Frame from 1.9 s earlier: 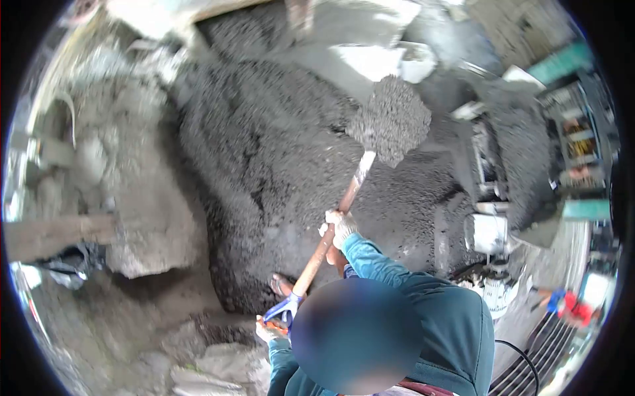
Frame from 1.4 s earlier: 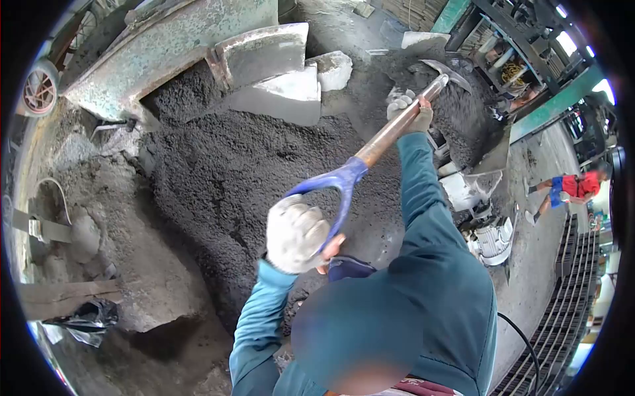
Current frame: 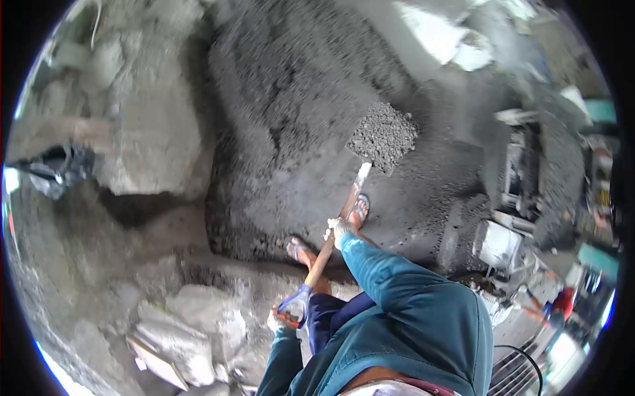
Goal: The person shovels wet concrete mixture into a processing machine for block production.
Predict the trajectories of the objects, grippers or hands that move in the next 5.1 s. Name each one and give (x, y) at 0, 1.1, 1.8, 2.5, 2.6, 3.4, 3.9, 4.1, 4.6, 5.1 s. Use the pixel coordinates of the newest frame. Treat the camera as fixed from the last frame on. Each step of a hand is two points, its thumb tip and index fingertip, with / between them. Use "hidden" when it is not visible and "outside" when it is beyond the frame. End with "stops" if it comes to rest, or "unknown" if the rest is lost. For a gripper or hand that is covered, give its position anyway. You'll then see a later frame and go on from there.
shovel with wooden shaft and blue-orange D-handle: (343, 214) (545, 236) (316, 262) (384, 231) (422, 213) (486, 228) (362, 293) (295, 319) (190, 297) (137, 244)
left hand: (274, 305)/(280, 310) (361, 302)/(358, 295) (264, 334)/(271, 339) (281, 306)/(287, 314) (281, 294)/(289, 304) (356, 281)/(351, 269) (333, 377)/(318, 382) outside (179, 357)/(169, 344) (104, 277)/(109, 275)
right hand: (329, 219)/(332, 220) (551, 238)/(549, 226) (307, 262)/(308, 264) (362, 245)/(366, 245) (405, 231)/(408, 232) (503, 213)/(501, 206) (377, 214)/(376, 219) (304, 246)/(306, 254) (195, 250)/(198, 253) (153, 220)/(157, 222)

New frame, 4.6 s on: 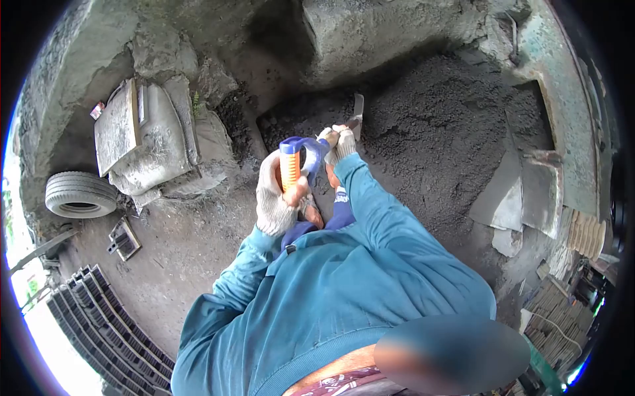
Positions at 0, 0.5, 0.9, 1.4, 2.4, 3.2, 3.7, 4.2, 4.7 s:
shovel with wooden shaft and blue-orange D-handle: (321, 147) (305, 62) (266, 100) (282, 172) (359, 134) (307, 153) (276, 196) (357, 228) (375, 261)
left hand: (302, 175)/(287, 152) (273, 35)/(274, 40) (207, 96)/(208, 100) (250, 226)/(243, 206) (322, 191)/(328, 190) (275, 194)/(268, 188) (227, 230)/(238, 218) (353, 199)/(352, 202) (381, 261)/(379, 261)
right hand: (335, 125)/(333, 129) (314, 65)/(312, 70) (268, 101)/(268, 106) (283, 155)/(286, 155) (354, 129)/(365, 126) (305, 137)/(304, 139) (271, 182)/(274, 183) (405, 296)/(417, 268) (413, 322)/(415, 322)

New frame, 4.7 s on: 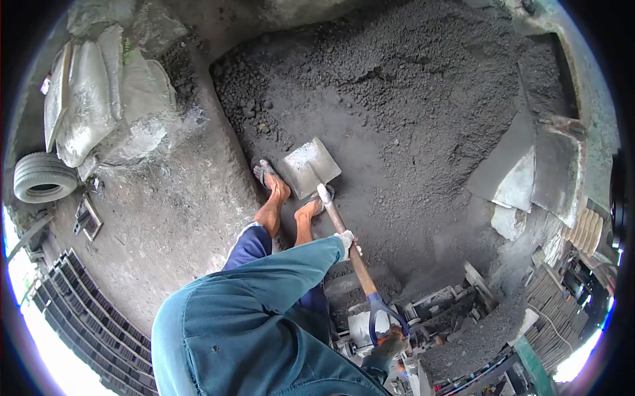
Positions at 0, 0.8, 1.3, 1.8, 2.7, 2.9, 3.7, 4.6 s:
shovel with wooden shaft and blue-orange D-handle: (345, 239) (280, 184) (258, 138) (283, 154) hidden hidden (442, 313) (475, 365)
left hand: (355, 238)/(353, 238) (285, 179)/(284, 181) (263, 125)/(262, 127) (293, 150)/(292, 156) unknown
right hand: (394, 327)/(398, 326) (317, 263)/(318, 266) (289, 212)/(290, 216) (331, 240)/(332, 246) (294, 55)/(270, 79) (453, 114)/(470, 84) (246, 330)/(253, 324) (451, 383)/(455, 373)

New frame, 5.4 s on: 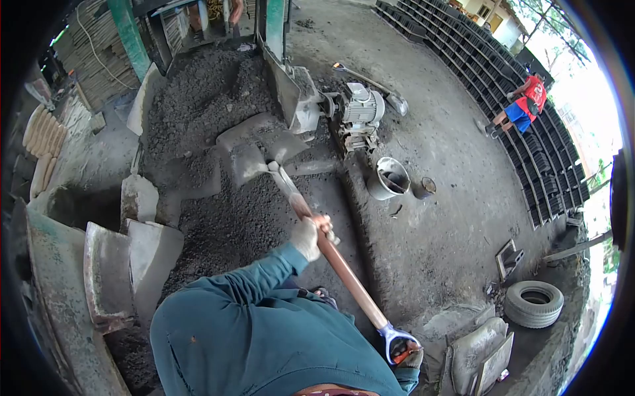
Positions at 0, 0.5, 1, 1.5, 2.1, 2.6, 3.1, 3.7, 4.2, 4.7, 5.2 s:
shovel with wooden shaft and blue-orange D-handle: (322, 243) (320, 234) (261, 146) (310, 150) (311, 149) (212, 75) (251, 128) (244, 157) (291, 199) (297, 281) (288, 318)
left hand: (325, 215)/(321, 220) (288, 191)/(312, 206) (240, 101)/(254, 113) (265, 89)/(279, 102) (261, 140)/(320, 139) (187, 91)/(201, 86) (233, 98)/(232, 107) (241, 119)/(240, 123) (285, 174)/(283, 178) (266, 285)/(270, 288) (274, 341)/(278, 341)
right hand: (410, 341)/(405, 344) (408, 338)/(404, 340) (324, 243)/(323, 247) (457, 292)/(453, 266) unknown

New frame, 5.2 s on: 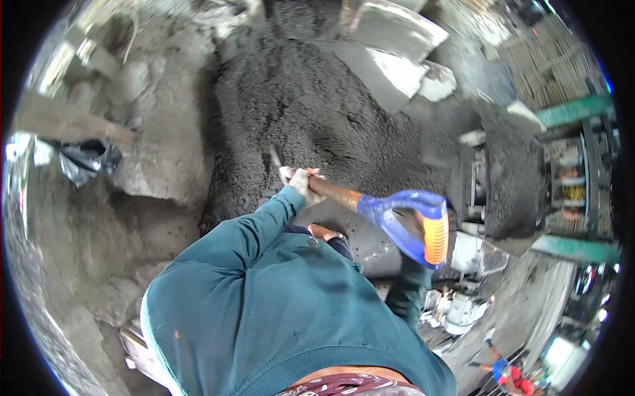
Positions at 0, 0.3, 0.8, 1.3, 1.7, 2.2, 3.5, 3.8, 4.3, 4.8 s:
shovel with wooden shaft and blue-orange D-handle: (337, 194) (254, 171) (236, 184) (219, 170) (257, 165) (387, 99) (228, 155) (258, 173) (404, 85) (470, 128)
left hand: (314, 169)/(314, 174) (212, 172)/(223, 175) (184, 270)/(195, 278) (168, 233)/(178, 239) (184, 230)/(194, 237) (271, 95)/(277, 108) (170, 211)/(177, 215) (187, 231)/(194, 238) (285, 72)/(290, 85) (376, 140)/(385, 132)
right hand: (433, 218)/(417, 205) (318, 152)/(318, 151) (245, 153)/(243, 158) (224, 160)/(224, 162) (266, 148)/(264, 149) (438, 98)/(433, 98) (231, 144)/(232, 147) (262, 158)/(264, 159) (433, 85)/(432, 88) (486, 130)/(484, 126)

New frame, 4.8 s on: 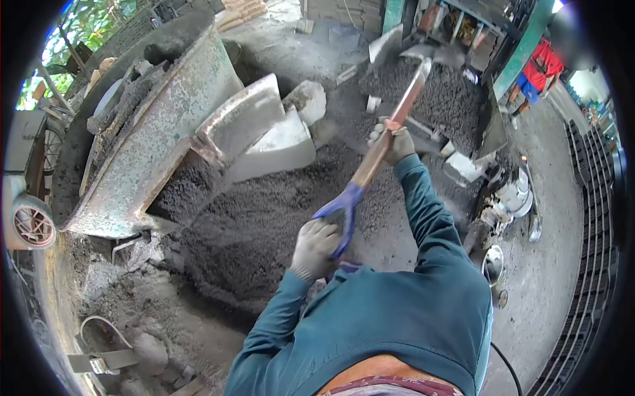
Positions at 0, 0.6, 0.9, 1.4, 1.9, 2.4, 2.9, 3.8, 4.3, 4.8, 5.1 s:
shovel with wooden shaft and blue-orange D-handle: (380, 148) (355, 311) (384, 300) (421, 218) (420, 213) (435, 222) (436, 208) (397, 169) (408, 154) (423, 173) (426, 164)
left hand: (342, 251)/(340, 241) outside/(290, 394) (377, 370)/(373, 369) (434, 235)/(425, 229) (433, 235)/(424, 229) (407, 208)/(409, 219) (415, 199)/(412, 198) (399, 170)/(395, 171) (411, 153)/(408, 153) (431, 177)/(423, 178) (433, 167)/(426, 167)
right hand: (388, 123)/(382, 121) (350, 298)/(345, 297) (374, 269)/(374, 270) (401, 216)/(397, 221) (402, 217)/(401, 221) (432, 213)/(426, 213) (496, 226)/(494, 216) (429, 204)/(428, 206) (442, 187)/(440, 188) (457, 217)/(455, 218) (461, 210)/(460, 211)

